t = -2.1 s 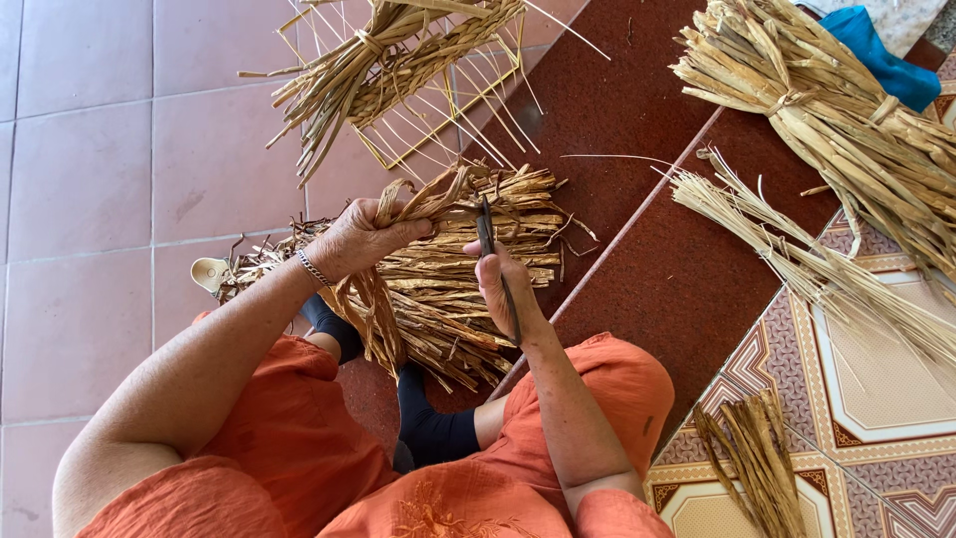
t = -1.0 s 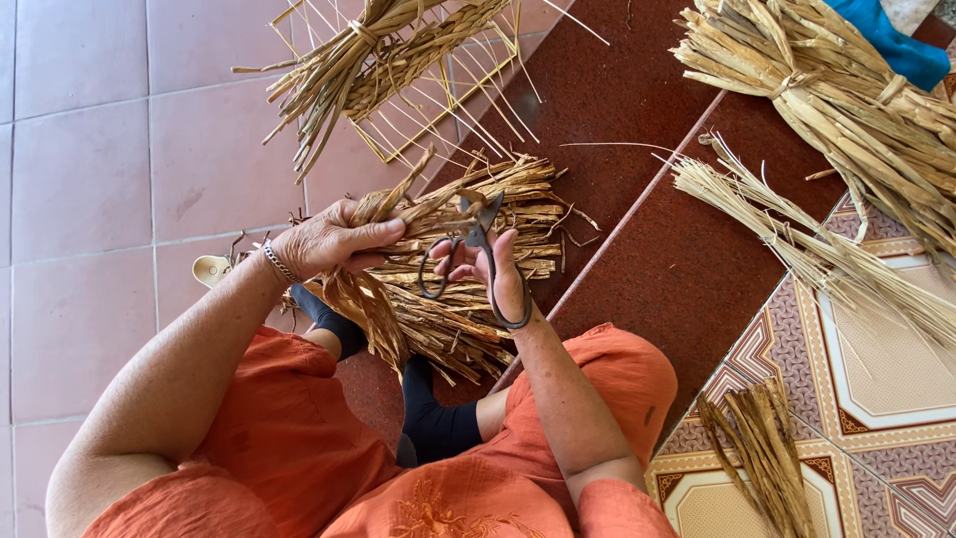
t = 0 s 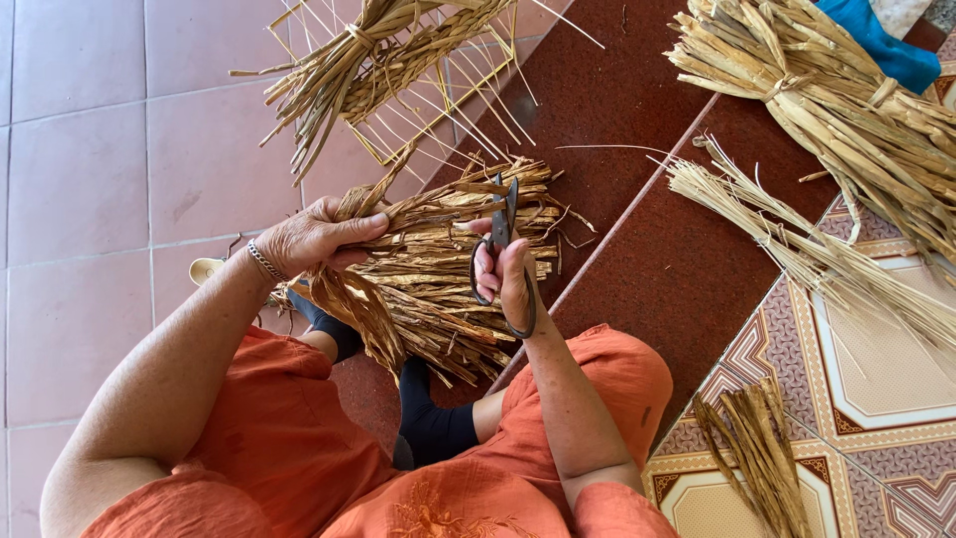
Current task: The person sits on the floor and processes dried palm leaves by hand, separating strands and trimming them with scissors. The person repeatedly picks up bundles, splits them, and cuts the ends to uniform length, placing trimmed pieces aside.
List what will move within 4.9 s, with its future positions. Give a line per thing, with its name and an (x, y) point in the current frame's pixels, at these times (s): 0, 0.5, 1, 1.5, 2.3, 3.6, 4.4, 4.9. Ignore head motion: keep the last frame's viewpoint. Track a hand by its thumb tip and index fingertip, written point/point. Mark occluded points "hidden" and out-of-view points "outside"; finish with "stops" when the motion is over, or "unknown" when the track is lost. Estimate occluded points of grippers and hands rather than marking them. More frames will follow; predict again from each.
black metal scissors: (502, 244) (490, 249) (477, 258) (500, 246) (464, 262) (461, 283) (528, 266) (503, 267)
bunch of dried brown leaf strands: (354, 229) (351, 221) (354, 221) (356, 231) (342, 217) (358, 260) (390, 235) (394, 234)
left hand: (380, 221)/(392, 231) (377, 205)/(385, 218) (377, 206)/(389, 217) (382, 223)/(395, 229) (359, 191)/(367, 216) (386, 243)/(390, 256) (419, 231)/(430, 223) (425, 244)/(423, 223)
right hand: (525, 242)/(471, 223) (520, 243)/(467, 216) (507, 246)/(451, 229) (539, 232)/(472, 217) (489, 243)/(438, 239) (470, 242)/(430, 274) (512, 278)/(513, 218) (492, 277)/(481, 233)

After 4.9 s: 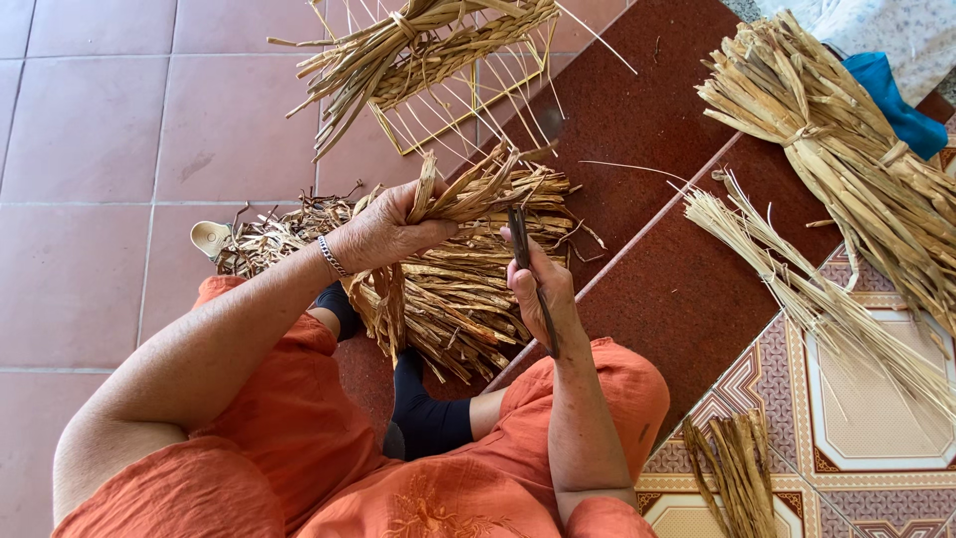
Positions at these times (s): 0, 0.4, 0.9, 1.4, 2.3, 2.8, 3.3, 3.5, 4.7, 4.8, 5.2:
black metal scissors: (526, 265) (544, 262) (519, 262) (504, 265) (559, 256) (492, 271) (476, 280) (479, 276) (495, 261) (495, 263) (492, 273)
bunch of dried brown leaf strands: (423, 218) (419, 218) (426, 221) (425, 221) (415, 207) (412, 206) (415, 212) (424, 214) (438, 208) stops
left hand: (452, 232)/(452, 211) (448, 200)/(465, 200) (459, 223)/(462, 208) (460, 221)/(468, 210) (449, 194)/(464, 180) (430, 196)/(436, 197) (438, 209)/(437, 216) (442, 213)/(447, 210) (465, 215)/(473, 190) stops
right hand: (516, 272)/(508, 229) (532, 271)/(521, 231) (511, 273)/(501, 234) (496, 275)/(488, 241) (554, 254)/(535, 227) (469, 284)/(488, 234) (451, 289)/(474, 234) (453, 282)/(479, 227) (489, 275)/(477, 248) (499, 276)/(473, 251) (475, 285)/(488, 233)

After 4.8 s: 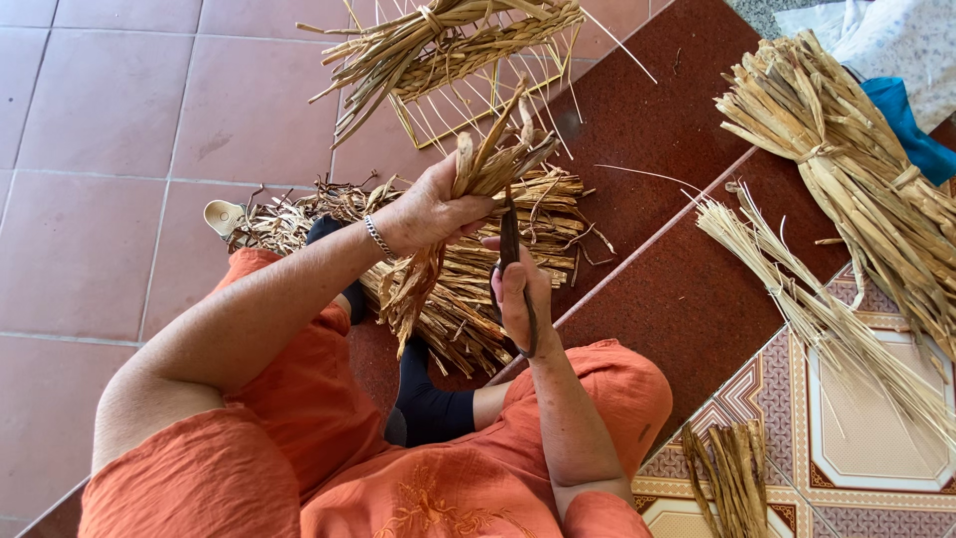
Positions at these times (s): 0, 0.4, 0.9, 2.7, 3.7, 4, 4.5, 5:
black metal scissors: (511, 254) (508, 263) (566, 253) hidden (645, 299) stops
bunch of dried brown leaf strands: (462, 194) (461, 199) (469, 195) (866, 461) outside hidden hidden hidden
left hand: (490, 205)/(498, 178) (487, 207)/(495, 177) (496, 207)/(499, 174) (706, 400)/(812, 317) (479, 240)/(476, 213) (432, 229)/(427, 224) (457, 254)/(459, 242) (521, 271)/(567, 256)
right hand: (514, 266)/(488, 242) (491, 273)/(505, 224) (600, 258)/(547, 238) (900, 483)/(893, 466) outside outside (614, 287)/(630, 278) (631, 343)/(655, 321)

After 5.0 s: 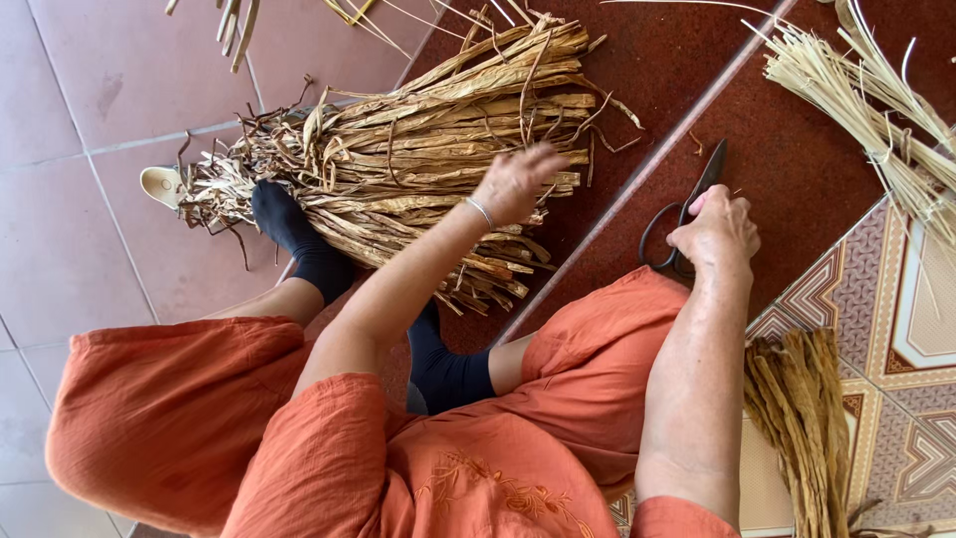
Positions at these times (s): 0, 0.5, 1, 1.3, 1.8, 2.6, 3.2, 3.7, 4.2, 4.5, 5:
bunch of long golden dried leaf strands: hidden (477, 92) (455, 58) (524, 125) (519, 129) (563, 184) (505, 183) (518, 178) (518, 175) (533, 171) (502, 203)
left hand: (522, 183)/(577, 152) (483, 115)/(454, 63) (454, 88)/(454, 70) (503, 146)/(491, 119) (523, 99)/(518, 87) (573, 136)/(576, 93) (492, 143)/(497, 101) (510, 153)/(508, 132) (551, 88)/(546, 56) (494, 35)/(500, 31) (447, 99)/(441, 76)
right hand: (669, 242)/(699, 208) (665, 201)/(699, 186) (553, 172)/(562, 157) (536, 123)/(548, 91) (552, 126)/(566, 88) (609, 132)/(647, 66) (535, 152)/(534, 122) (525, 156)/(528, 122) (512, 148)/(521, 103) (556, 109)/(571, 95) (537, 152)/(531, 140)

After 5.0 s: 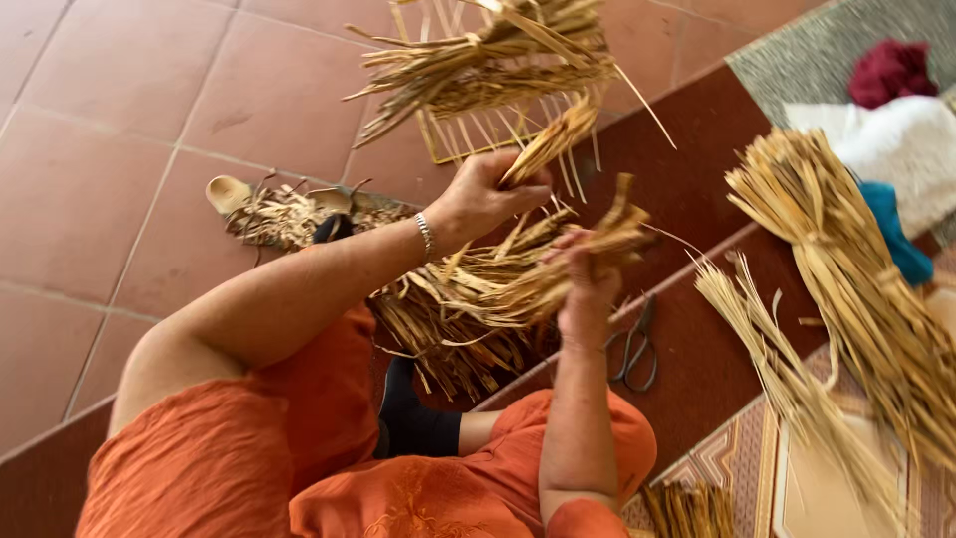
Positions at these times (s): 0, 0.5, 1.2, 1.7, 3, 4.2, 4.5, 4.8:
bunch of long golden dried leaf strands: (545, 269) (544, 254) (541, 263) (533, 268) (533, 252) (497, 227) (487, 227) (500, 242)
left hand: (553, 190)/(548, 182) (563, 250)/(562, 234) (550, 257)/(548, 239) (546, 249)/(551, 234) (564, 218)/(568, 201) (520, 184)/(526, 195) (522, 210)/(517, 219) (517, 225)/(530, 213)
right hand: (575, 249)/(570, 245) (534, 255)/(549, 241) (569, 254)/(574, 244) (557, 251)/(564, 241) (551, 241)/(549, 229) (528, 265)/(531, 233) (507, 270)/(500, 242) (584, 251)/(578, 226)

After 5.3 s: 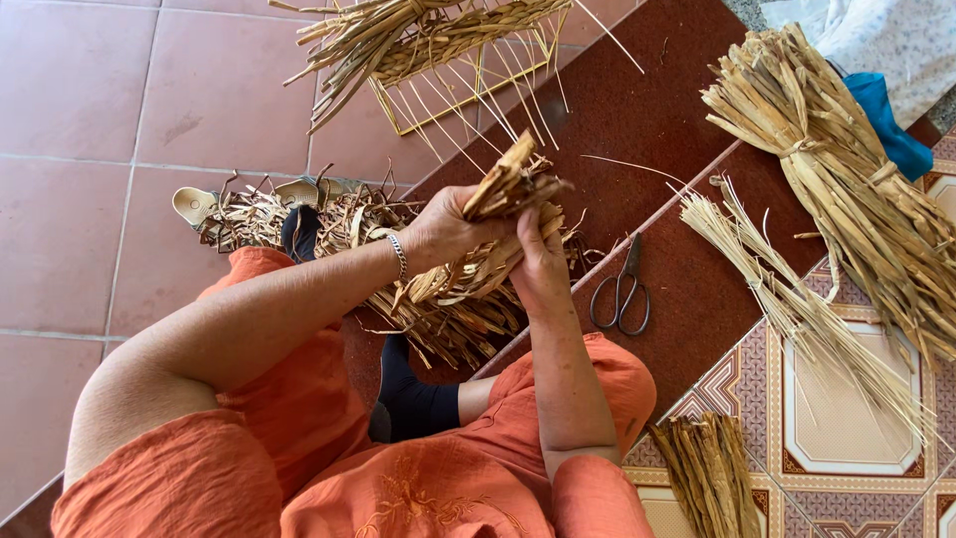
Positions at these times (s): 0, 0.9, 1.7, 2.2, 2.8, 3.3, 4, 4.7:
bunch of long golden dried leaf strands: (493, 232) (517, 227) (530, 167) (440, 57) (399, 10) (419, 126) (585, 238) (781, 259)
left hand: (513, 228)/(523, 214) (537, 242)/(551, 211) (559, 190)/(566, 151) outside outside (489, 33)/(476, 36) (407, 240)/(428, 202) (330, 251)/(324, 212)
right hand: (535, 213)/(515, 188) (573, 217)/(561, 162) (431, 262)/(438, 212) (452, 224)/(461, 212) (479, 216)/(482, 214) (454, 262)/(492, 183) (660, 219)/(644, 215) outside

